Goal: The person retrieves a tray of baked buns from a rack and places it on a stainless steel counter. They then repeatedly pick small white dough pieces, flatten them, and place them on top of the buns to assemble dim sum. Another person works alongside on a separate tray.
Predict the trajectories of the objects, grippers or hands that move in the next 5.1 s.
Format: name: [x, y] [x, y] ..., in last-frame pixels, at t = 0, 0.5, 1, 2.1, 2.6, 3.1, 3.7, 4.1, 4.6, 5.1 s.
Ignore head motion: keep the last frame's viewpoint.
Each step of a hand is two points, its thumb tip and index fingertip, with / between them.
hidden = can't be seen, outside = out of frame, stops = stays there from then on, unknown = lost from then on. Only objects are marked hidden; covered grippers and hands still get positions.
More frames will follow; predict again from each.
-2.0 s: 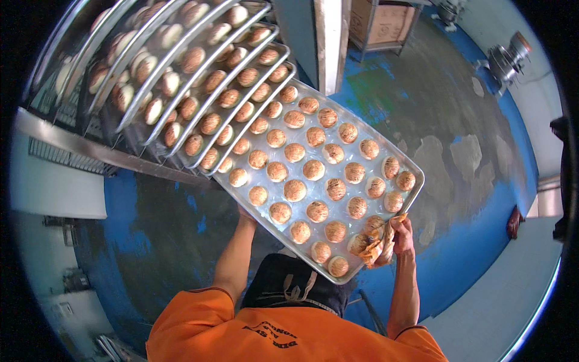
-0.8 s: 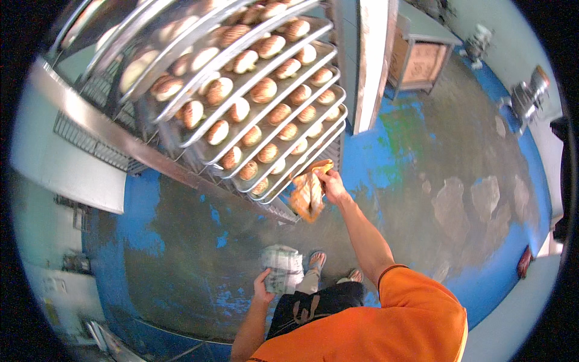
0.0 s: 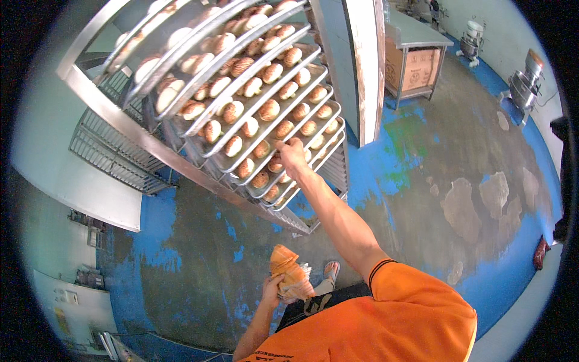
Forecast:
metal baking tray of buns: [276, 134] [336, 159] [408, 224] [408, 271] [399, 309] outside outside outside outside outside
orange cloth: [289, 271] [347, 245] hidden hidden hidden hidden hidden hidden outside hidden
green plaid cloth: [299, 282] hidden hidden hidden hidden hidden hidden hidden hidden outside
left hand: [282, 276]/[284, 272] [317, 221]/[326, 212] unknown
right hand: [275, 141]/[274, 141] [374, 194]/[372, 177] [449, 332]/[461, 308] [319, 351]/[343, 353] [291, 326]/[306, 337] outside outside outside outside outside

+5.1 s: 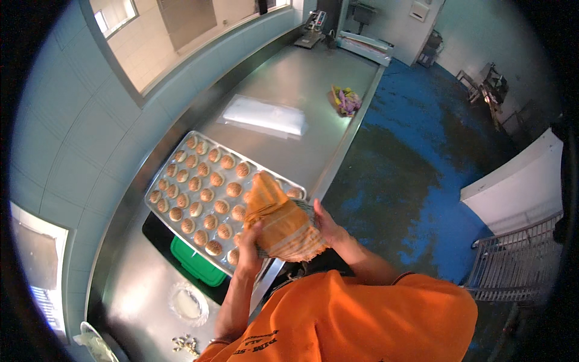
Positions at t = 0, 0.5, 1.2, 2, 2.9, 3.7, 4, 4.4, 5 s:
orange cloth: [280, 222] [338, 131] [351, 122] stops
left hand: [257, 223]/[264, 212] [267, 240]/[267, 237] [267, 284]/[256, 278] [280, 274]/[267, 268] [256, 265]/[242, 259] [262, 255]/[249, 247] [261, 252]/[248, 250] [265, 247]/[255, 244] [272, 241]/[263, 232]
right hand: [309, 206]/[287, 212] [349, 133]/[347, 133] [289, 262]/[274, 258] [288, 257]/[282, 248] [301, 228]/[294, 217] [279, 223]/[274, 209] [283, 225]/[276, 214] [303, 212]/[298, 201] [312, 215]/[308, 200]

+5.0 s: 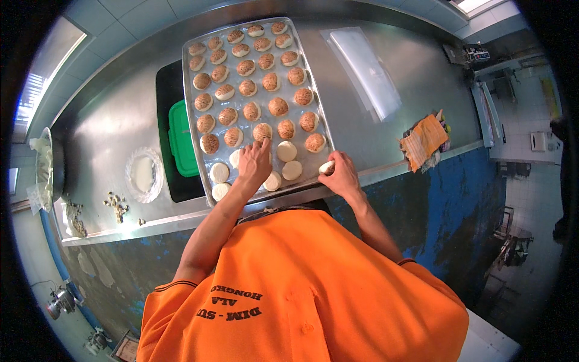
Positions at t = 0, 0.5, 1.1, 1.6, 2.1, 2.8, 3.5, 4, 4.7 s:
round bun: [209, 143] [209, 143] [209, 143] [209, 143] [209, 143] [209, 143] [209, 143] [215, 153] [226, 150]
round bun: [286, 129] [286, 129] [286, 129] [290, 130] [276, 138] [281, 134] hidden hidden hidden
left hand: [267, 162]/[267, 147] [270, 161]/[260, 145] [274, 158]/[267, 141] [297, 141]/[298, 123] [277, 143]/[275, 131] [267, 141]/[259, 126] [250, 143]/[233, 128] [232, 150]/[230, 142] [241, 155]/[229, 143]
right hand: [321, 175]/[330, 160] [317, 170]/[318, 152] [312, 153]/[317, 132] [319, 151]/[324, 138] [307, 138]/[307, 115] [288, 134]/[285, 120] [270, 147]/[269, 131] [264, 125]/[262, 107] [243, 130]/[241, 112]

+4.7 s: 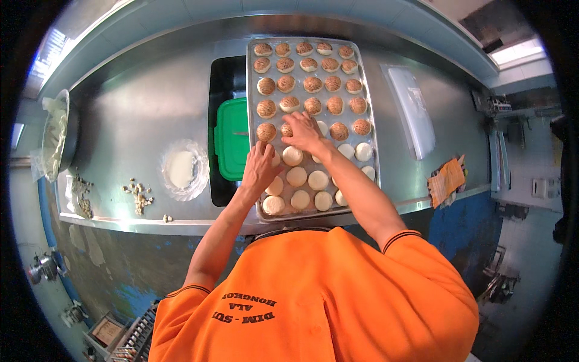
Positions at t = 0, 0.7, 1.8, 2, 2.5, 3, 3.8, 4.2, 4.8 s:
round bun: [271, 157] [260, 163] hidden hidden hidden hidden hidden hidden hidden
round bun: [361, 127] [361, 127] [354, 133] [359, 125] [353, 135] [353, 135] hidden hidden hidden
round bun: [335, 105] [335, 105] [325, 110] [321, 111] [322, 111] [324, 119] hidden hidden hidden
left hand: [280, 165]/[271, 151] [267, 142]/[260, 124] [325, 121]/[328, 107] [320, 120]/[326, 103] [328, 122]/[325, 103] [305, 122]/[302, 104] [301, 126]/[295, 109] [274, 132]/[276, 115] [277, 131]/[271, 112]
right hand: [285, 140]/[285, 122] [319, 138]/[323, 124] [345, 145]/[345, 131] [343, 135]/[351, 126] [338, 123]/[336, 106] [346, 125]/[351, 112] [309, 122]/[314, 111] [316, 107]/[315, 90] [308, 106]/[316, 93]

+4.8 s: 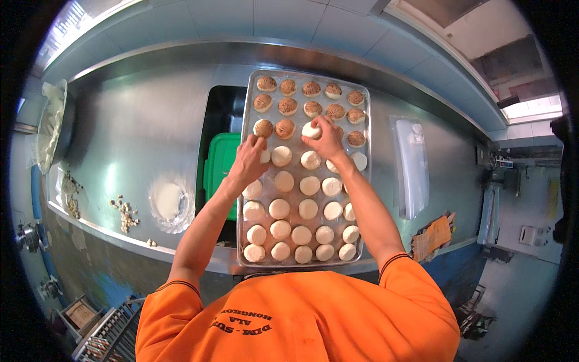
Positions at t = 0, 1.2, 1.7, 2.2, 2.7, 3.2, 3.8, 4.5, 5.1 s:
round bun: [356, 138] [356, 138] [350, 137] [345, 136] [344, 134] [345, 137] [345, 137] hidden hidden
round bun: hidden hidden [282, 102] [282, 102] [282, 102] [282, 102] [282, 102] [290, 102] [294, 107]
round bun: hidden hidden [348, 111] [348, 111] [348, 111] [346, 113] [359, 111] [364, 115] [364, 115]
left hand: [269, 164]/[264, 145] [264, 139]/[266, 117] [305, 141]/[307, 121] [313, 146]/[320, 123] [327, 128]/[327, 107] [319, 115]/[324, 103] [327, 121]/[330, 101] [285, 115]/[279, 96] [265, 119]/[266, 100]
right hand: [304, 139]/[314, 126] [304, 135]/[306, 120] [322, 142]/[327, 123] [332, 142]/[335, 124] [336, 145]/[341, 132] [339, 122]/[340, 104] [344, 117]/[345, 105] [298, 119]/[302, 101] [281, 103]/[278, 84]

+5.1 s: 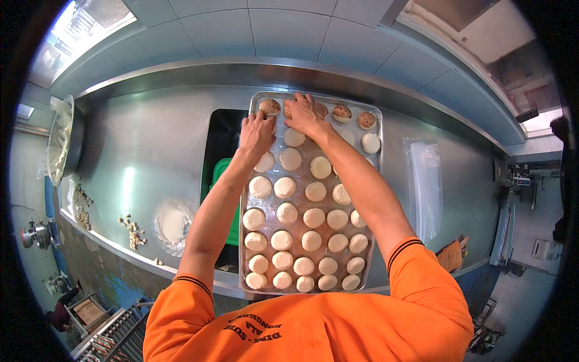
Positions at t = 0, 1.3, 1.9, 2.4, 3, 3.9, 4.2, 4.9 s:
round bun: [262, 131] [277, 132] hidden hidden hidden hidden hidden hidden
round bun: [269, 107] [280, 95] [273, 100] [273, 100] [273, 100] hidden hidden hidden
round bun: [366, 119] [366, 119] [366, 119] [367, 112] [368, 103] hidden hidden hidden
left hand: [271, 138]/[272, 119] [283, 143]/[287, 133] [293, 130]/[294, 116] [313, 118]/[318, 108] [300, 116]/[309, 96] [300, 282]/[299, 280] [242, 271]/[240, 266] [172, 232]/[166, 228]
right hand: [287, 121]/[284, 102] [287, 106]/[293, 89] [341, 123]/[342, 105] [336, 126]/[343, 114] [351, 111]/[360, 101] [311, 277]/[317, 274] [286, 260]/[277, 257] [179, 221]/[175, 218]

